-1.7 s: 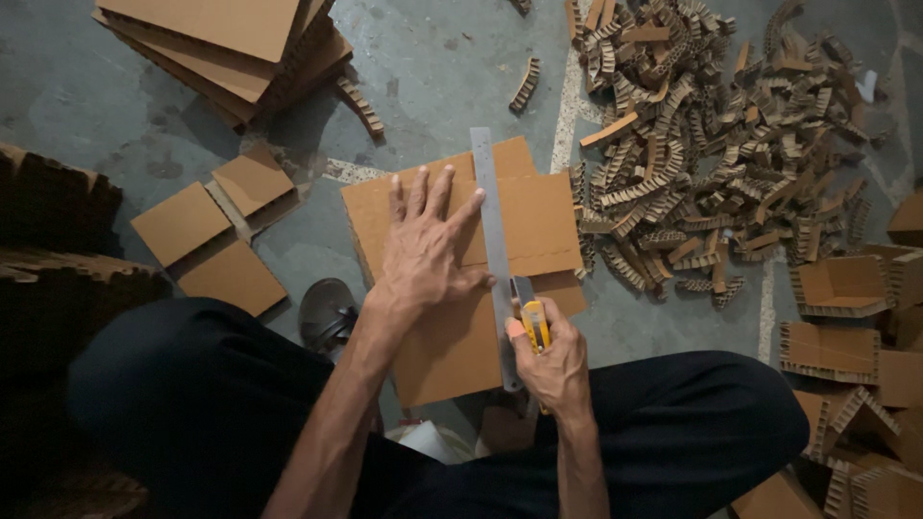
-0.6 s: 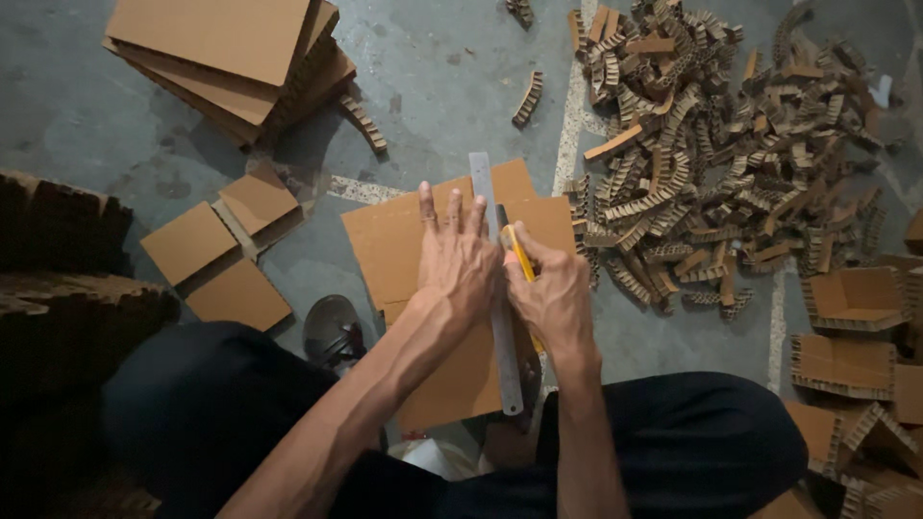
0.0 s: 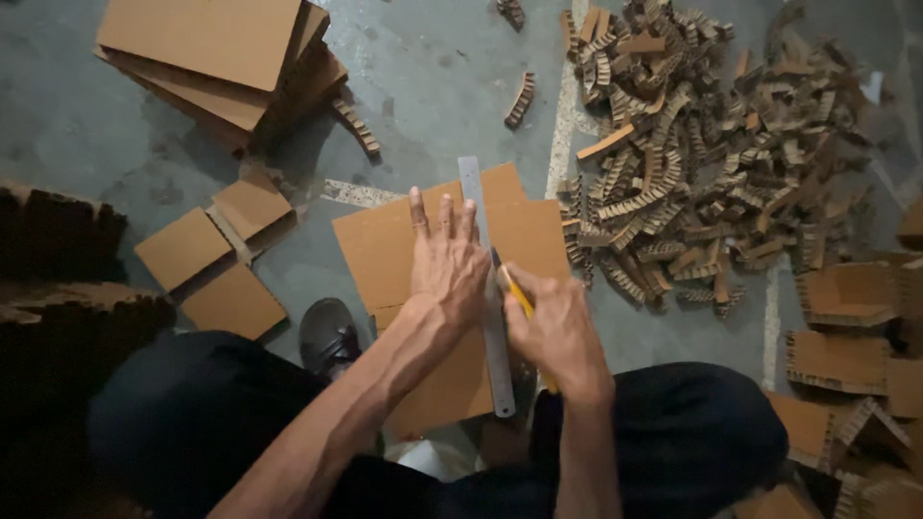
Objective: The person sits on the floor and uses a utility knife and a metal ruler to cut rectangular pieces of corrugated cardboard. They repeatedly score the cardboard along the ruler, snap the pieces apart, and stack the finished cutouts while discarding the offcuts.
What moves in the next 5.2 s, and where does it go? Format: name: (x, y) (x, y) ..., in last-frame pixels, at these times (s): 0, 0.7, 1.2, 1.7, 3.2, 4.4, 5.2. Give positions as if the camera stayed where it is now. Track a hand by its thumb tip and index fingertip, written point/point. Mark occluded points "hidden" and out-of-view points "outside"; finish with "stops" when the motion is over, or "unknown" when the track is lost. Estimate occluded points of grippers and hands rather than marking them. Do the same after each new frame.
yellow utility knife: (521, 300) (558, 362) (549, 310) (520, 265) (576, 337) (530, 279) (538, 281)
metal ruler: (486, 287) (518, 283) (530, 259) stops
scored L-shaped cardboard piece: (454, 296) (463, 288) (450, 294) (449, 299) (452, 298) (408, 256) (449, 352)
left hand: (476, 285)/(481, 230) (483, 334)/(464, 252) (478, 429)/(460, 311) (469, 426)/(462, 317) (473, 435)/(460, 313) (380, 379)/(375, 356) (391, 337)/(401, 300)
right hand: (512, 295)/(507, 270) (537, 338)/(560, 327) (545, 302)/(563, 267) (511, 249)/(524, 223) (569, 325)/(569, 300) (530, 292)/(547, 253) (603, 346)/(569, 290)

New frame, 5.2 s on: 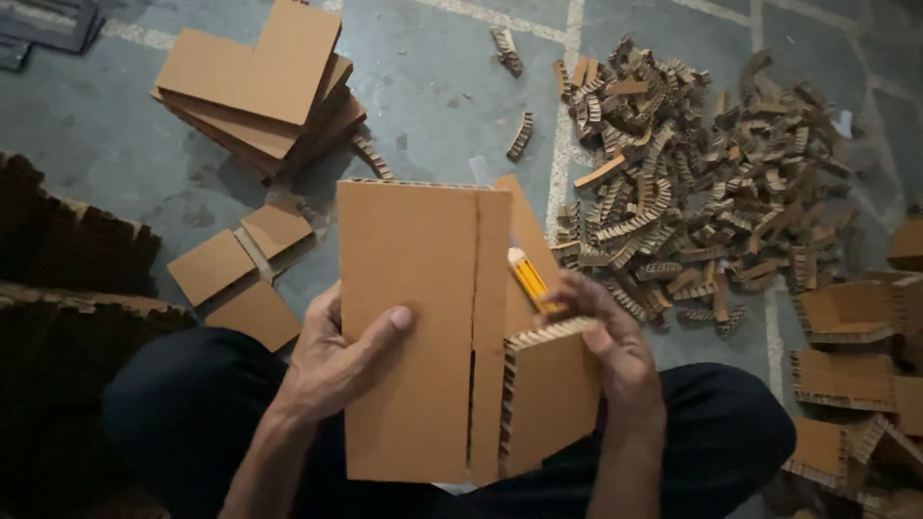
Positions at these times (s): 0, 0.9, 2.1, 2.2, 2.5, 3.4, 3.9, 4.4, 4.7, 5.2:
scored L-shaped cardboard piece: (454, 334) (513, 293) (582, 293) (583, 293) (580, 302) (553, 297) (585, 294) (602, 264) (534, 258) (554, 279)
long honeycomb cardboard strip: hidden hidden (612, 277) (613, 280) (612, 227) (590, 263) (741, 184) (863, 263) (906, 279) hidden
left hand: (404, 311)/(412, 287) (502, 286)/(504, 265) (592, 353)/(574, 320) (586, 352)/(573, 316) (577, 348)/(572, 302) (550, 353)/(560, 309) (559, 359)/(576, 302) (524, 333)/(528, 289) (470, 304)/(459, 267) (565, 322)/(561, 241)
right hand: (593, 329)/(562, 286) (641, 252)/(588, 232) (592, 290)/(627, 264) (605, 270)/(628, 267) (641, 194)/(616, 212) (603, 296)/(608, 260) (733, 209)/(687, 231) outside/(878, 276) outside (549, 330)/(553, 254)

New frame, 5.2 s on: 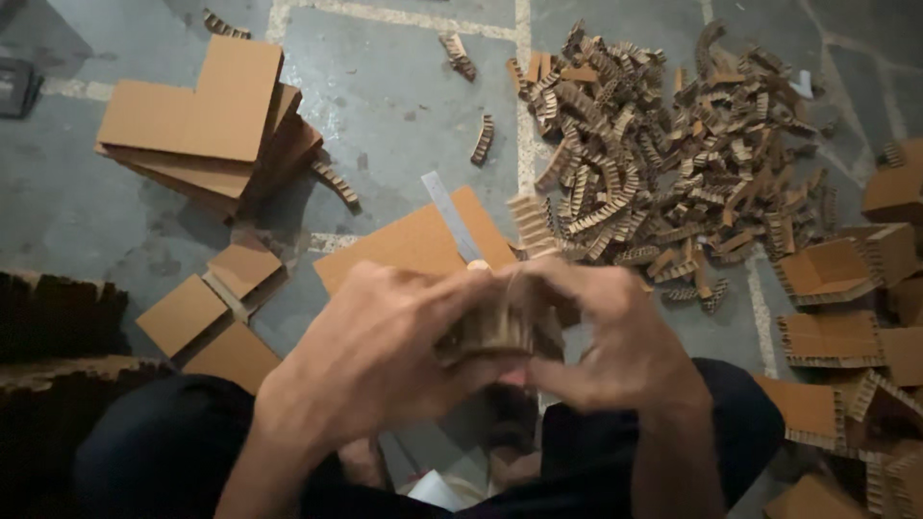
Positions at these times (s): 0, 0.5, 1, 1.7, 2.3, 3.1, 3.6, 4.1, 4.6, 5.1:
scored L-shaped cardboard piece: (505, 310) (513, 267) (474, 290) (477, 314) (486, 310) (368, 197) (132, 190) (147, 274) (181, 316) (212, 306)
short honeycomb cardboard strip: hidden hidden (496, 306) (521, 314) (527, 309) hidden hidden hidden hidden hidden
left hand: (517, 357)/(505, 272) (479, 334)/(482, 286) (502, 323)/(463, 307) (514, 385)/(494, 322) (524, 388)/(501, 345) (318, 294)/(187, 132) (113, 251)/(15, 138) (66, 307)/(67, 212) (165, 319)/(110, 271) (119, 320)/(51, 270)
right hand: (506, 362)/(506, 280) (588, 270)/(581, 216) (553, 278)/(576, 230) (511, 336)/(519, 293) (522, 312)/(534, 295) (640, 214)/(612, 222) (450, 264)/(439, 208) (249, 343)/(250, 285) (260, 341)/(266, 327) (272, 381)/(288, 341)

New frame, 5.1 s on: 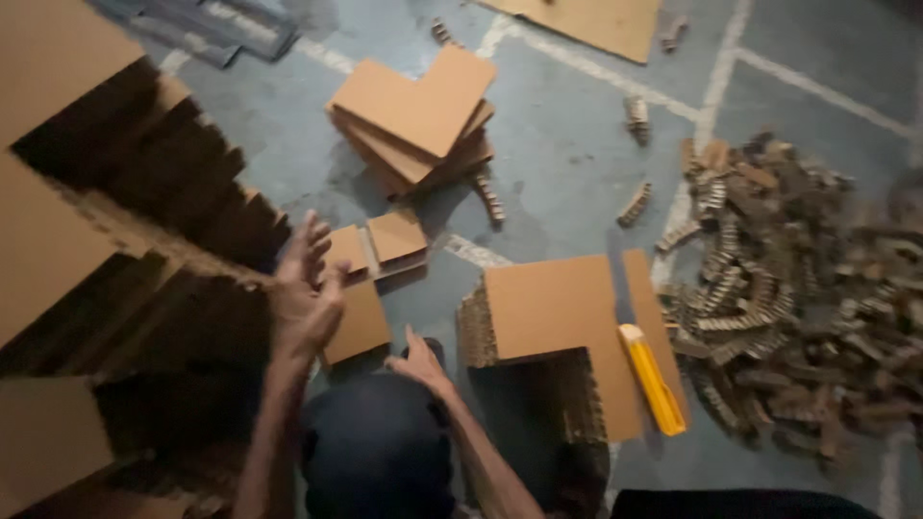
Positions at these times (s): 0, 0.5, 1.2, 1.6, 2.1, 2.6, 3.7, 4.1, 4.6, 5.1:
yellow utility knife: (653, 381) (660, 352) (607, 294) (599, 294) (589, 288) (614, 372) (646, 438) stops
metal ruler: (630, 332) (630, 332) (630, 332) (630, 332) (630, 332) (630, 332) (615, 340) stops
left hand: (342, 263)/(314, 208) (554, 315)/(548, 239) (560, 345)/(553, 253) (561, 347)/(553, 256) (561, 348)/(553, 256) (560, 349)/(556, 259) (591, 370)/(584, 267) stops
right hand: (383, 354)/(404, 324) (622, 356)/(624, 337) (608, 300)/(607, 267) (603, 301)/(598, 268) (591, 281)/(584, 270) (620, 376)/(610, 351) (625, 429)/(626, 409) stops

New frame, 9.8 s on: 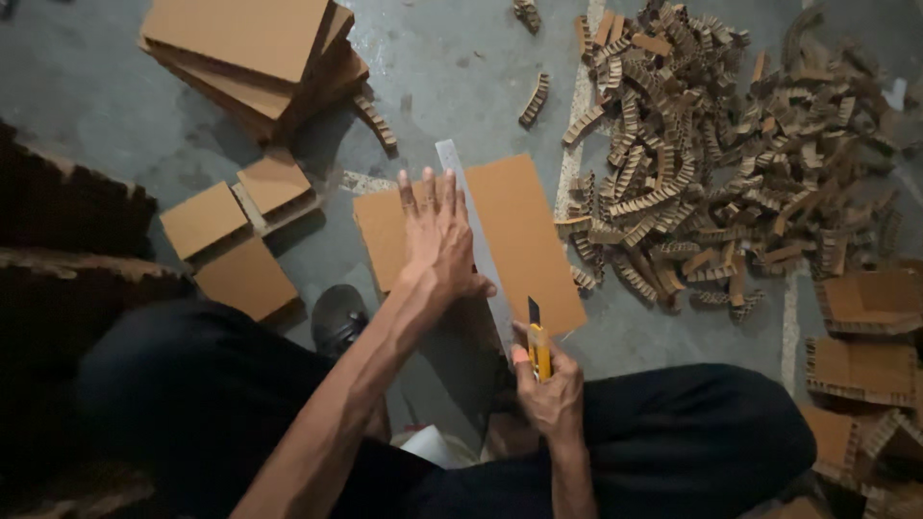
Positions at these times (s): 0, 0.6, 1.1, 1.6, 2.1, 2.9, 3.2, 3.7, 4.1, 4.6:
yellow utility knife: (539, 350) (508, 244) (492, 213) (487, 209) (486, 211) (546, 375) (566, 429) (551, 396) (603, 397) (488, 216)
metal ruler: (480, 255) (483, 265) (483, 264) (482, 265) (483, 264) (481, 263) (478, 251) (489, 257) (542, 251) (539, 235)
left hand: (486, 297)/(453, 185) (484, 298)/(453, 192) (470, 283)/(456, 192) (479, 289)/(458, 194) (476, 295)/(459, 194) (486, 303)/(449, 191) (484, 294)/(447, 182) (480, 299)/(441, 181) (453, 284)/(428, 181) (465, 290)/(427, 185)
right hand: (516, 347)/(519, 323) (503, 249)/(519, 213) (482, 207)/(486, 197) (480, 204)/(484, 199) (485, 212)/(486, 204) (540, 385)/(533, 367) (556, 427)/(554, 405) (537, 356)/(551, 363) (587, 355)/(614, 347) (477, 209)/(484, 189)

